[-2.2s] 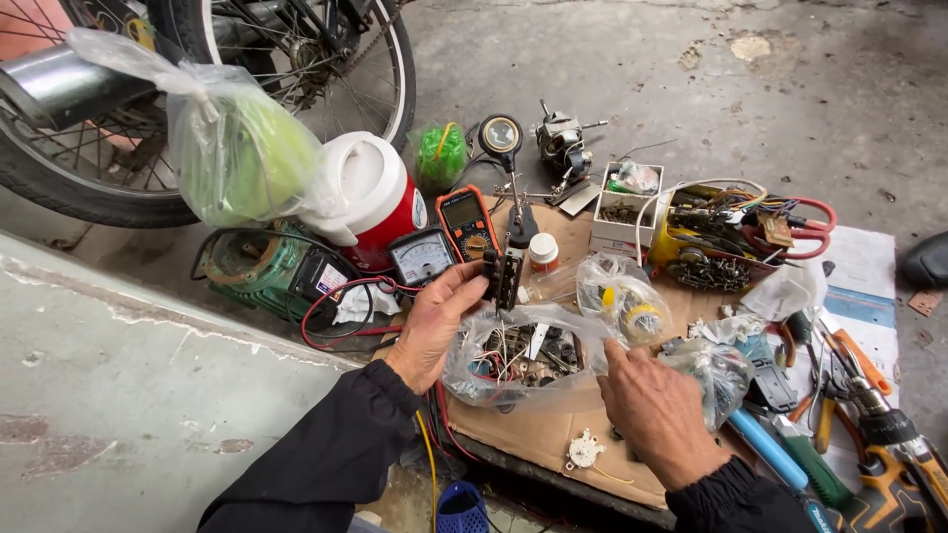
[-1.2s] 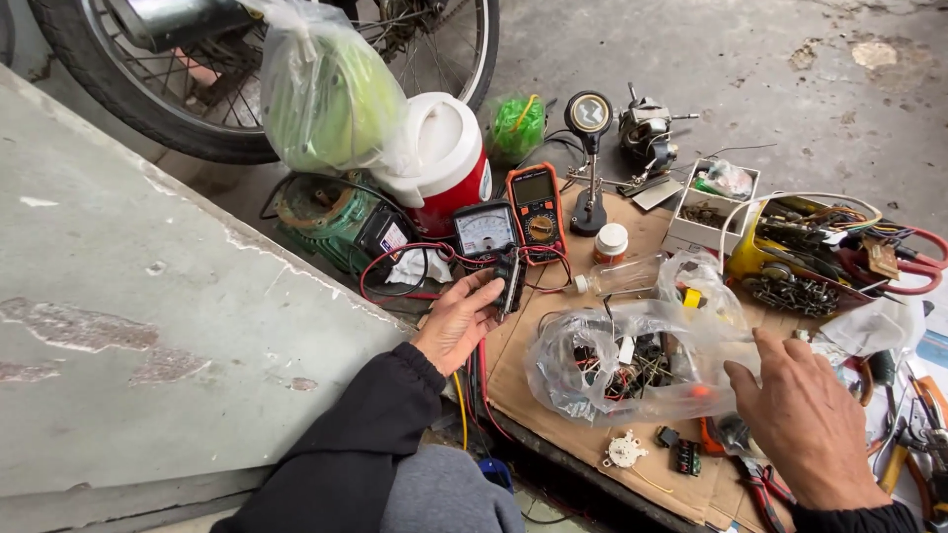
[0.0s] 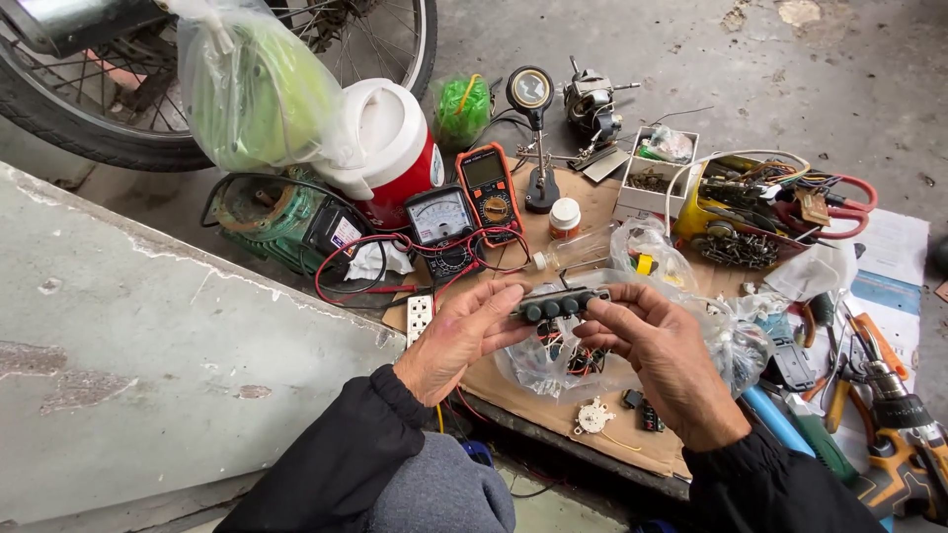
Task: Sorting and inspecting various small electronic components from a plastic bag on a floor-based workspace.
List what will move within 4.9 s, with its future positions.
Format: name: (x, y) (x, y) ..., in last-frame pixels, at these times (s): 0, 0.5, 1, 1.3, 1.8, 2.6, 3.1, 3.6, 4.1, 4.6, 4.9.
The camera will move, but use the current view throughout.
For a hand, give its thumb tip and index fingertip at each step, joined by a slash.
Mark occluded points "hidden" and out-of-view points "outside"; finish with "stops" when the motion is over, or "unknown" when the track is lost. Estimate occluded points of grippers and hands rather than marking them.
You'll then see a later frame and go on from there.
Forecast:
black four-button switch assembly: (560, 303) (561, 294) (556, 292) (560, 297) (546, 300) (539, 302) (540, 301) (537, 301) (548, 305) stops
left hand: (513, 296)/(534, 290) (533, 315)/(520, 282) (522, 319)/(512, 290) (525, 325)/(515, 290) (525, 326)/(516, 274) (540, 332)/(515, 267) (552, 347)/(519, 264) (552, 335)/(512, 268) (557, 342)/(519, 275) (536, 333)/(532, 288) (542, 334)/(535, 280)
right hand: (601, 307)/(594, 298) (596, 298)/(602, 290) (621, 303)/(598, 290) (620, 302)/(604, 303) (604, 316)/(592, 314) (592, 331)/(581, 324) (595, 327)/(584, 321) (585, 333)/(577, 325) (593, 338)/(596, 320) (599, 347)/(605, 335) (603, 337)/(599, 327)

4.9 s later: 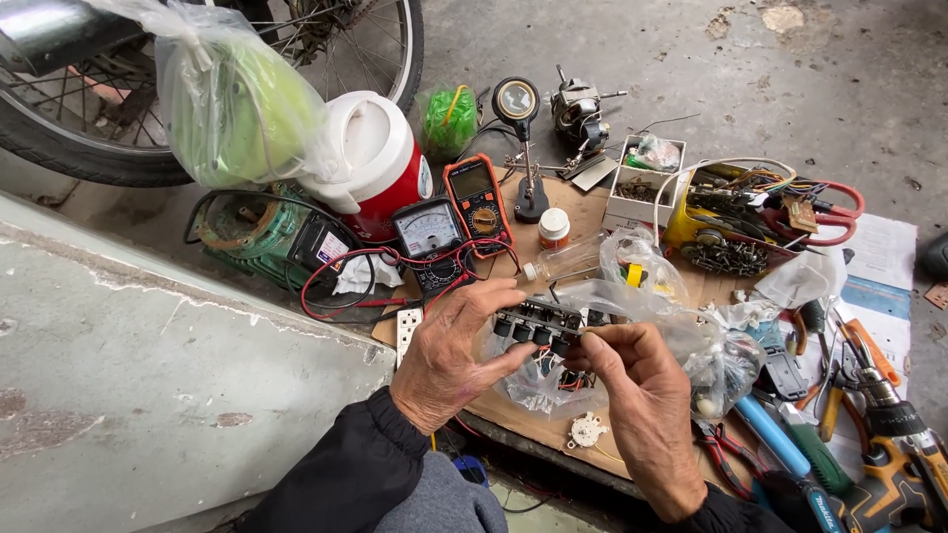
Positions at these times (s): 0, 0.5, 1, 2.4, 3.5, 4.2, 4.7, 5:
black four-button switch assembly: (539, 324) (533, 316) (534, 321) (531, 329) (529, 330) (522, 335) stops
left hand: (528, 348)/(519, 295) (528, 351)/(502, 282) (529, 353)/(501, 293) (490, 323)/(485, 306) (491, 345)/(486, 307) (475, 325)/(480, 308) stops
right hand: (590, 350)/(587, 339) (575, 360)/(586, 330) (565, 363)/(577, 345) (577, 348)/(567, 348) (574, 354)/(568, 352) (555, 373)/(561, 345) (559, 369)/(557, 351) (563, 366)/(557, 354)

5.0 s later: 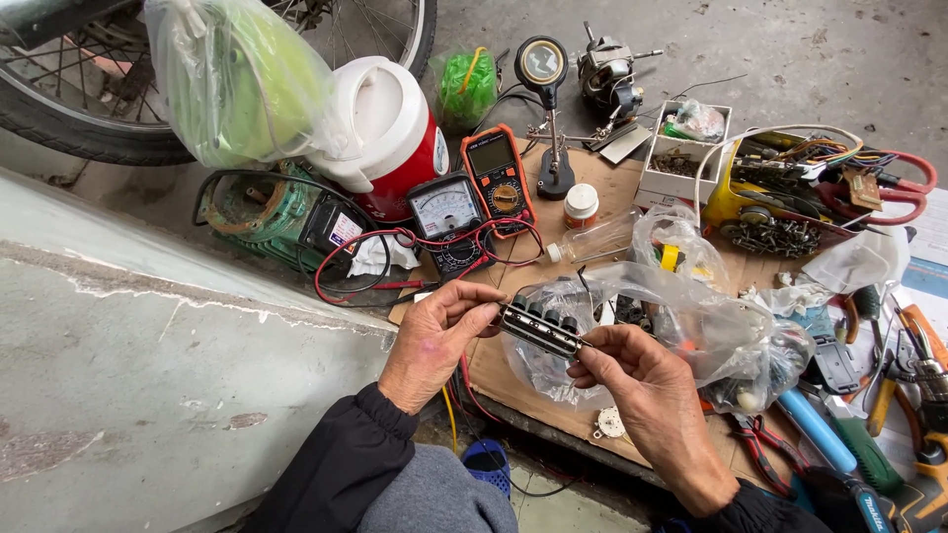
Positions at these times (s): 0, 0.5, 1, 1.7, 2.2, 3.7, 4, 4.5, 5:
black four-button switch assembly: (542, 327) (540, 320) (541, 323) (549, 318) (548, 318) (476, 300) stops
clear plastic bag of wired electronic components: (609, 323) (609, 323) (609, 323) (609, 323) (609, 323) (599, 344) (593, 341) (581, 321) (583, 316)
left hand: (491, 316)/(502, 299) (490, 308)/(498, 286) (502, 306)/(506, 269) (522, 321)/(522, 283) (523, 322)/(523, 285) (510, 338)/(515, 316) (503, 328)/(483, 294) (483, 318)/(467, 284) (493, 322)/(483, 282)
right hand: (587, 359)/(581, 345) (575, 366)/(574, 348) (562, 380)/(557, 349) (561, 371)/(553, 353) (566, 368)/(555, 354) (553, 443)/(531, 390) (596, 373)/(596, 366) (601, 327)/(608, 330) (650, 293)/(649, 279)

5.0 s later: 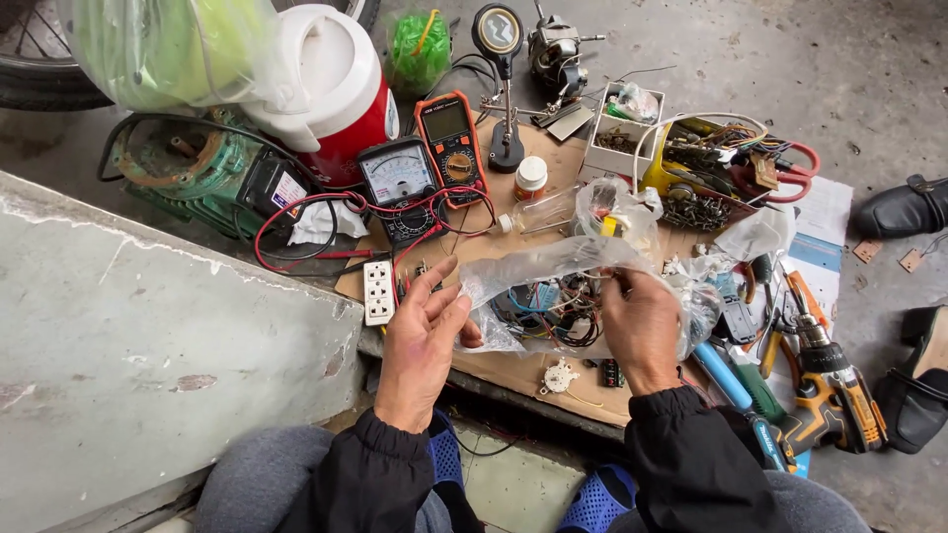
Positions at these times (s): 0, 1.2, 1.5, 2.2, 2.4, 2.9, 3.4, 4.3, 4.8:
clear plastic bag of wired electronic components: (548, 299) (565, 318) (571, 328) (544, 314) (529, 304) (522, 308) (522, 308) (667, 361) (667, 361)
round cream and silver knob: hidden hidden hidden hidden hidden (538, 306) (542, 308) (581, 339) (595, 351)
left hand: (462, 302)/(451, 263) (487, 340)/(493, 290) (473, 331)/(484, 295) (457, 342)/(477, 284) (451, 346)/(477, 281) (456, 345)/(479, 274) (462, 343)/(481, 273) (587, 393)/(592, 307) (602, 382)/(609, 322)
right hand: (608, 280)/(606, 267) (604, 307)/(602, 291) (563, 315)/(559, 296) (531, 337)/(517, 324) (526, 349)/(528, 301) (534, 328)/(555, 295) (536, 323)/(549, 299) (616, 353)/(588, 318) (619, 248)/(590, 214)

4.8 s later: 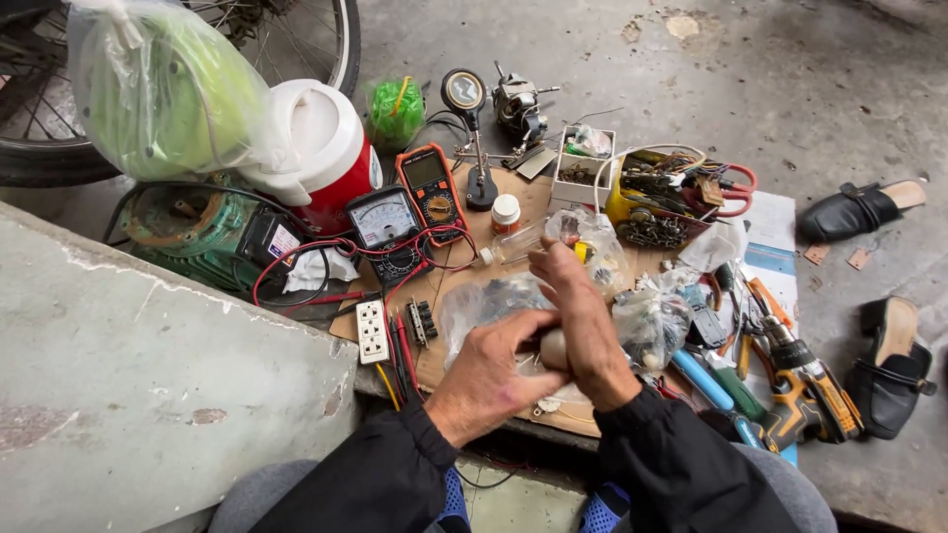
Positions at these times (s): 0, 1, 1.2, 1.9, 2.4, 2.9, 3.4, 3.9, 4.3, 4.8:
round cream and silver knob: (554, 349) (522, 314) (523, 319) (505, 293) (519, 300) (516, 305) (469, 291) (528, 306) (509, 306) (483, 324)
left hand: (563, 376)/(563, 323) (543, 341)/(522, 284) (540, 343)/(523, 288) (506, 292)/(514, 275) (487, 290)/(527, 296) (493, 285)/(529, 301) (450, 260)/(489, 299) (521, 309)/(539, 276) (495, 293)/(517, 275) (469, 282)/(485, 296)
right hand: (557, 256)/(541, 236) (556, 305)/(518, 308) (554, 309)/(522, 313) (569, 305)/(530, 298) (517, 338)/(532, 282) (515, 339)/(528, 286) (601, 284)/(593, 257) (605, 276)/(565, 278) (555, 315)/(546, 284) (554, 318)/(543, 289)

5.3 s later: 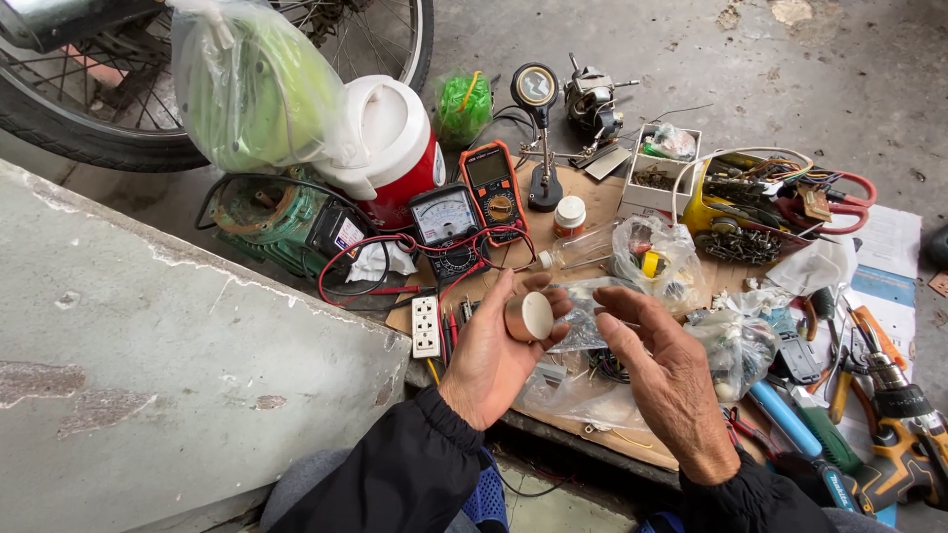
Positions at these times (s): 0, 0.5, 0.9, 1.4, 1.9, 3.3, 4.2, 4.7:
clear plastic bag of wired electronic components: (590, 355) (590, 355) (590, 355) (590, 355) (590, 355) (590, 355) (605, 357) (566, 333)
round cream and silver knob: (529, 317) (535, 313) (549, 319) (577, 342) (576, 341) (473, 280) hidden hidden
left hand: (503, 271)/(542, 279) (525, 285)/(544, 284) (537, 283)/(562, 296) (576, 317)/(586, 328) (575, 323)/(592, 327) (472, 296)/(483, 265) (534, 256)/(533, 269) (504, 297)/(496, 311)
right hand: (604, 327)/(597, 294) (579, 351)/(588, 298) (563, 358)/(572, 301) (561, 367)/(558, 308) (561, 369)/(565, 306) (603, 355)/(614, 307) (669, 318)/(655, 324) (628, 320)/(626, 267)

